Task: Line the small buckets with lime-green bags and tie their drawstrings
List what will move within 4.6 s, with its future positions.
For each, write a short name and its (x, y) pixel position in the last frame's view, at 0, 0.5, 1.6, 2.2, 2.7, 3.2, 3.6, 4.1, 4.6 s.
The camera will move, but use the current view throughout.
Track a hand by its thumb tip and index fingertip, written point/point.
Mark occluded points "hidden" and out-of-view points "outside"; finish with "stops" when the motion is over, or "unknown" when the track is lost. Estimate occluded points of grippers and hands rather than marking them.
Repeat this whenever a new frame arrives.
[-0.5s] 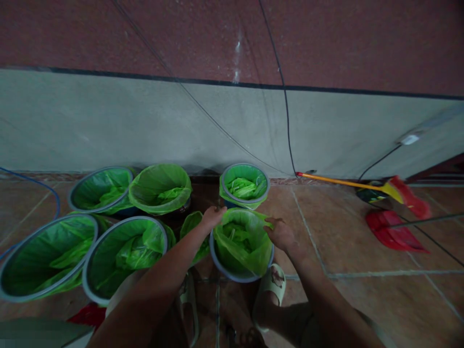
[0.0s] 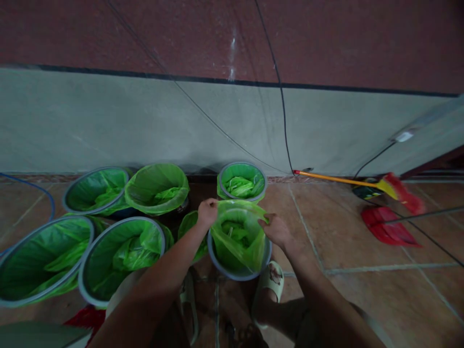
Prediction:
lime-green drawstring bag: (239, 235) (239, 236) (241, 241) (245, 246) (245, 241) (242, 245) (245, 250) (243, 242) (245, 244)
left hand: (215, 206)/(220, 205) (217, 230)/(209, 221) (224, 205)/(226, 209) (229, 237)/(225, 226) (217, 215)/(222, 217) (216, 221)/(218, 222) (220, 230)/(215, 223) (201, 216)/(200, 215) (201, 219)/(201, 219)
right hand: (262, 221)/(263, 222) (267, 225)/(275, 216) (266, 238)/(260, 234) (255, 227)/(259, 228) (261, 236)/(258, 240) (267, 248)/(268, 247) (257, 243)/(259, 240) (281, 232)/(281, 228) (283, 235)/(275, 232)

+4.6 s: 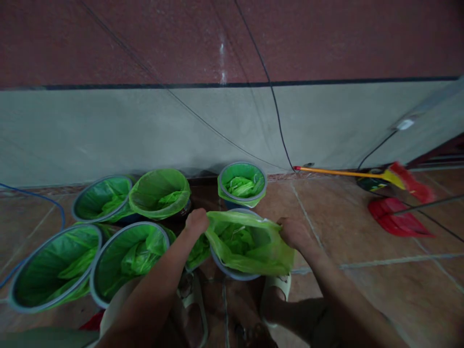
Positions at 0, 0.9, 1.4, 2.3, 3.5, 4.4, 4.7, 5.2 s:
lime-green drawstring bag: (248, 243) (248, 243) (247, 243) (246, 237) (248, 234) (236, 250) (241, 247) (245, 249)
left hand: (203, 220)/(204, 221) (222, 224)/(225, 218) (222, 218)/(226, 218) (230, 249)/(232, 253) (244, 249)/(248, 251) (249, 214)/(249, 207) (256, 225)/(255, 231) (255, 235)/(257, 240)
right hand: (285, 231)/(278, 229) (275, 229)/(268, 226) unknown

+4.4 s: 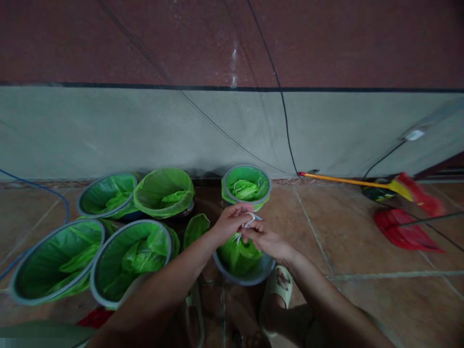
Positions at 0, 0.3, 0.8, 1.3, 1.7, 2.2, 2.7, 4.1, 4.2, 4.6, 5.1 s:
left hand: (255, 217)/(255, 210) (261, 229)/(259, 234) (259, 239)/(261, 244) (256, 226)/(255, 239) (251, 228)/(251, 234) (247, 238)/(255, 232) (250, 230)/(250, 229) (239, 224)/(238, 231) (244, 223)/(242, 229) (257, 234)/(255, 233) (249, 224)/(248, 225)
right hand: (239, 230)/(244, 238) (256, 212)/(255, 216) (267, 208)/(259, 204) (255, 223)/(253, 225) (258, 240)/(259, 249) (252, 233)/(242, 230) (247, 233)/(243, 233) (267, 221)/(269, 229) (263, 217)/(265, 228) (254, 220)/(256, 227) (251, 229)/(247, 232)

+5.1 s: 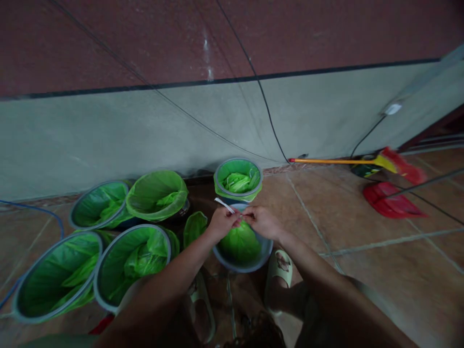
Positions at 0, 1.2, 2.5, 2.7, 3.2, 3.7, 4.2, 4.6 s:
left hand: (241, 215)/(240, 216) (240, 218)/(242, 217) (241, 222)/(242, 225) (239, 224)/(241, 226) (238, 226)/(239, 228) (239, 229)/(239, 230) (247, 241)/(247, 231) (236, 229)/(243, 228)
right hand: (244, 220)/(240, 223) (240, 220)/(241, 224) (247, 221)/(245, 222) (249, 220)/(248, 222) (253, 219)/(253, 222) (255, 219)/(254, 222) (251, 220)/(249, 221) (246, 240)/(240, 220)

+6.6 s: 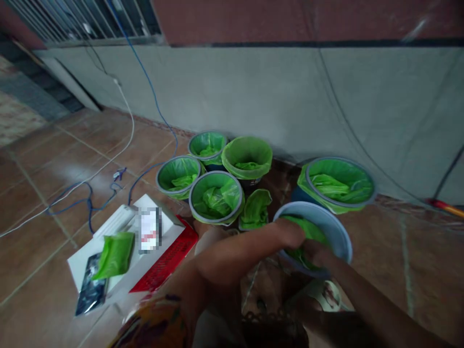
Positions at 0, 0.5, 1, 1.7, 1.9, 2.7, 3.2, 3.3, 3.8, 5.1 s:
right hand: (301, 249)/(299, 249) (313, 224)/(309, 230) (328, 219)/(322, 216) (319, 224)/(313, 226) (320, 226)/(315, 222) (313, 219)/(310, 225) (329, 212)/(322, 210) (333, 213)/(326, 206) (320, 215)/(315, 218) (318, 225)/(310, 217)

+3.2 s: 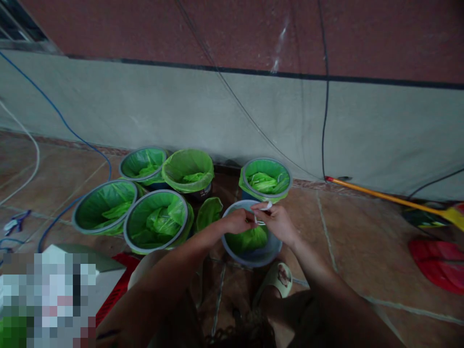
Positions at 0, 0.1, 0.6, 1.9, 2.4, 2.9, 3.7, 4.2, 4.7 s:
left hand: (254, 227)/(254, 230) (253, 226)/(252, 230) (254, 224)/(253, 227) (252, 225)/(255, 220) (247, 222)/(250, 222) (249, 227)/(250, 224) (248, 207)/(245, 206) (244, 205)/(247, 210) (252, 222)/(254, 227)
right hand: (254, 212)/(250, 210) (256, 212)/(252, 206) (253, 214)/(251, 218) (255, 224)/(249, 217) (255, 222)/(251, 221) (254, 218)/(251, 220) (272, 198)/(273, 199) (255, 216)/(255, 217) (252, 207)/(252, 217)

